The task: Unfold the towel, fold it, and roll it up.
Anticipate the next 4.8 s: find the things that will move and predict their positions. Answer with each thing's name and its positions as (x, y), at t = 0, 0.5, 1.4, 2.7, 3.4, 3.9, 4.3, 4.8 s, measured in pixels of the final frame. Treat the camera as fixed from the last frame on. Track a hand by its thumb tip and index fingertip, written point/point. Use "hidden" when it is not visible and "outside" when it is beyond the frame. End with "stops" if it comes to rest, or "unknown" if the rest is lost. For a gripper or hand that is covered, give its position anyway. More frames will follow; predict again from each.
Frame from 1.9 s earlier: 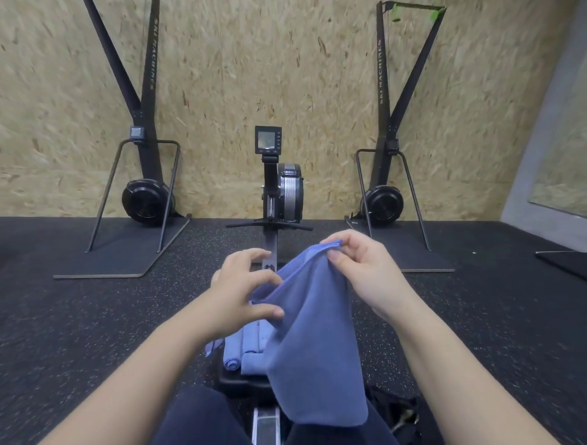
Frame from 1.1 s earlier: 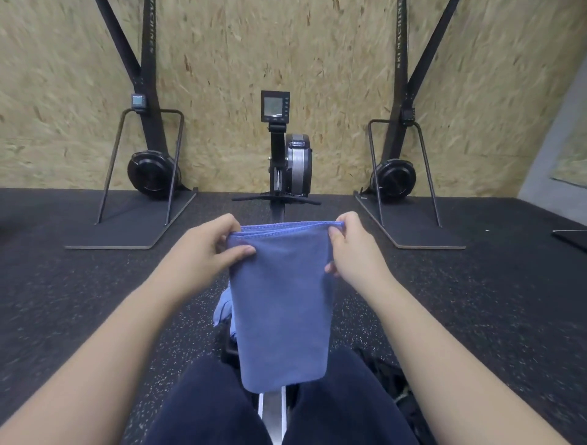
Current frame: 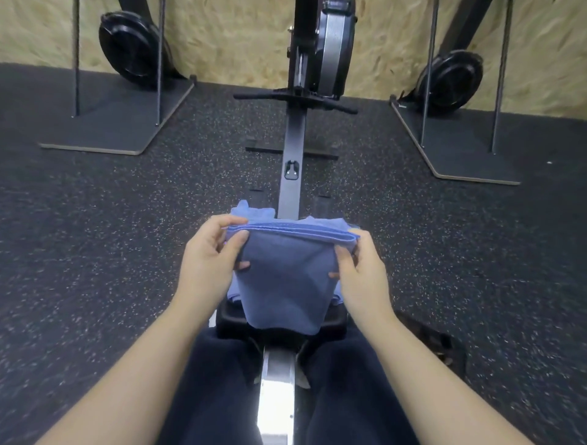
blue yoga towel: (287, 277) (285, 239) (283, 252) stops
left hand: (243, 230)/(246, 221) (254, 192)/(255, 181) (274, 259)/(277, 234) (260, 274)/(262, 275) (255, 276)/(254, 276) (267, 290)/(262, 282) (259, 279)/(260, 278) (261, 272)/(258, 276)
right hand: (338, 239)/(335, 233) (320, 203)/(318, 203) (305, 242)/(307, 229) (314, 281)/(308, 279) (308, 275)/(312, 278) (308, 286)/(303, 288) (305, 291)/(301, 282) (307, 278)/(304, 278)

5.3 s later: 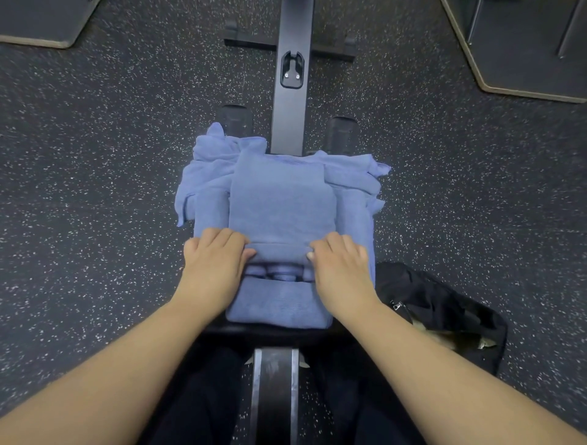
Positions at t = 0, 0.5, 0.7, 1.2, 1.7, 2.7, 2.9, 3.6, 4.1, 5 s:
blue yoga towel: (282, 213) (282, 210) (282, 211) (283, 207) (283, 204) (280, 232) (281, 234) (280, 226) (280, 218) (282, 213)
left hand: (249, 246)/(241, 254) (243, 239)/(245, 239) (254, 252)/(260, 245) (259, 249)/(261, 234) (257, 230)/(262, 222) (254, 258)/(258, 254) (246, 267)/(260, 266) (260, 251)/(259, 243) (262, 258)/(271, 237) (257, 241)/(274, 211)
right hand: (315, 249)/(316, 255) (315, 238)/(321, 244) (319, 249)/(310, 249) (309, 251)/(308, 235) (310, 232)/(310, 227) (314, 259)/(312, 260) (314, 263)/(316, 262) (313, 264)/(302, 253) (314, 251)/(303, 235) (302, 241)/(299, 217)

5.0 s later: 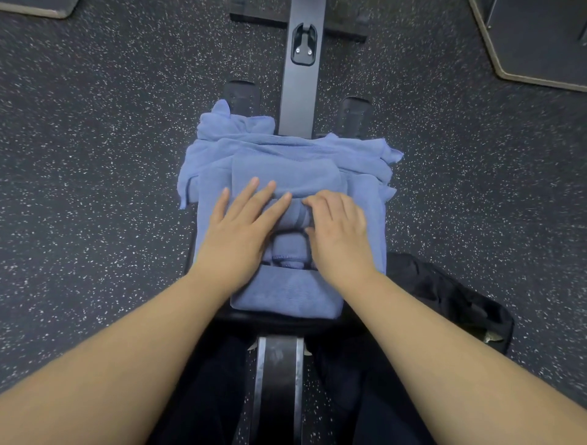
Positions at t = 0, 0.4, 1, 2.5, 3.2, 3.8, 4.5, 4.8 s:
blue yoga towel: (292, 196) (293, 192) (293, 192) (300, 219) (296, 211) (295, 202) (272, 192) (265, 198)
left hand: (265, 226)/(284, 195) (266, 222)/(280, 194) (260, 204)/(278, 180) (273, 260)/(289, 229) (288, 233)/(286, 181) (274, 217)/(286, 182) (267, 193)/(268, 148) (257, 198)/(256, 145)
right hand: (312, 227)/(310, 201) (313, 209)/(308, 193) (321, 208)/(304, 188) (319, 214)/(319, 212) (309, 241)/(305, 205) (309, 217)/(311, 198) (264, 221)/(281, 197) (254, 226)/(267, 198)

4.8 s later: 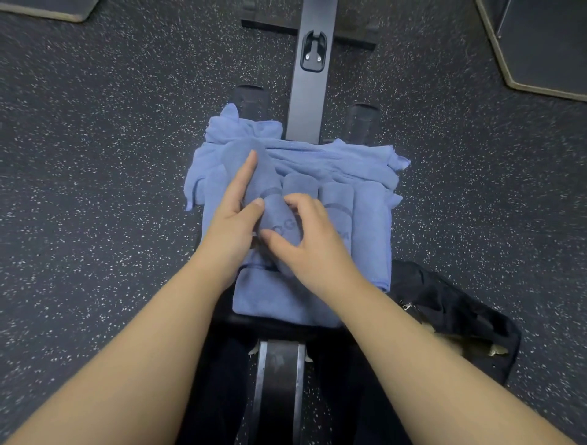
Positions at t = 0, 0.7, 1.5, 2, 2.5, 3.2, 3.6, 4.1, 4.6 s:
blue yoga towel: (271, 202) (249, 201) (250, 208) (253, 206) (256, 202) (264, 214) (268, 218) (268, 222) (263, 227)
blue yoga towel: (303, 159) (303, 159) (303, 159) (303, 159) (303, 159) (303, 159) (303, 159) (289, 161) (285, 142)
left hand: (262, 202)/(263, 150) (231, 182)/(235, 152) (243, 188)/(243, 164) (248, 198)/(248, 156) (254, 200)/(247, 151) (249, 204)/(247, 150) (253, 184)/(247, 153) (254, 183)/(253, 151) (249, 168)/(251, 142)
right hand: (259, 230)/(273, 202) (227, 229)/(240, 179) (234, 225)/(247, 190) (251, 226)/(249, 199) (232, 249)/(243, 203) (294, 166)/(296, 143) (305, 159)/(299, 158) (296, 157)/(290, 147) (278, 120)/(285, 121)

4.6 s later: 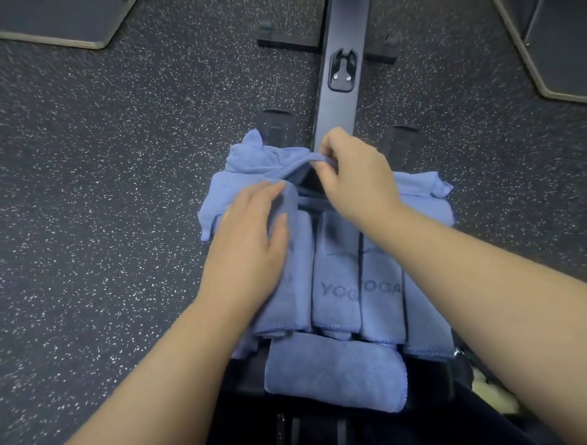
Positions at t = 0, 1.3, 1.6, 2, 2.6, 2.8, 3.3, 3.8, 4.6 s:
blue yoga towel: (286, 259) (269, 248) (269, 248) (269, 248) (269, 248) hidden hidden hidden hidden
blue yoga towel: (316, 172) (334, 106) (432, 71) hidden hidden hidden hidden hidden hidden
left hand: (283, 213)/(284, 181) (188, 15)/outside unknown
right hand: (314, 153)/(321, 153) (457, 68)/(472, 72) outside unknown

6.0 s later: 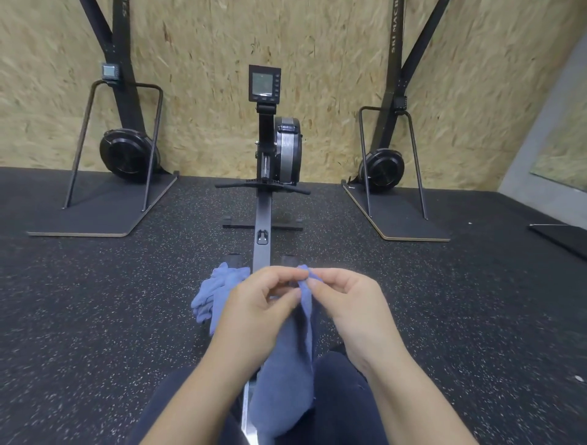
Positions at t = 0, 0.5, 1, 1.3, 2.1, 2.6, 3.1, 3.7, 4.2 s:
blue yoga towel: (289, 353) (288, 361) (284, 365) (290, 367) (308, 318) (307, 301) (314, 326) (307, 331) (316, 347)
left hand: (298, 292)/(315, 277) (304, 287)/(305, 293) (310, 295)/(307, 296) (309, 291)/(299, 295) (209, 262)/(193, 260) (201, 235)/(201, 228) (196, 241)/(194, 252) (240, 223)/(248, 227) (299, 257)/(327, 247)
right hand: (305, 281)/(297, 272) (315, 279)/(300, 280) (317, 300)/(284, 284) (306, 297)/(288, 283) (420, 235)/(407, 230) (425, 228)/(410, 230) (400, 227)/(412, 237) (362, 224)/(369, 248) (331, 228)/(323, 236)

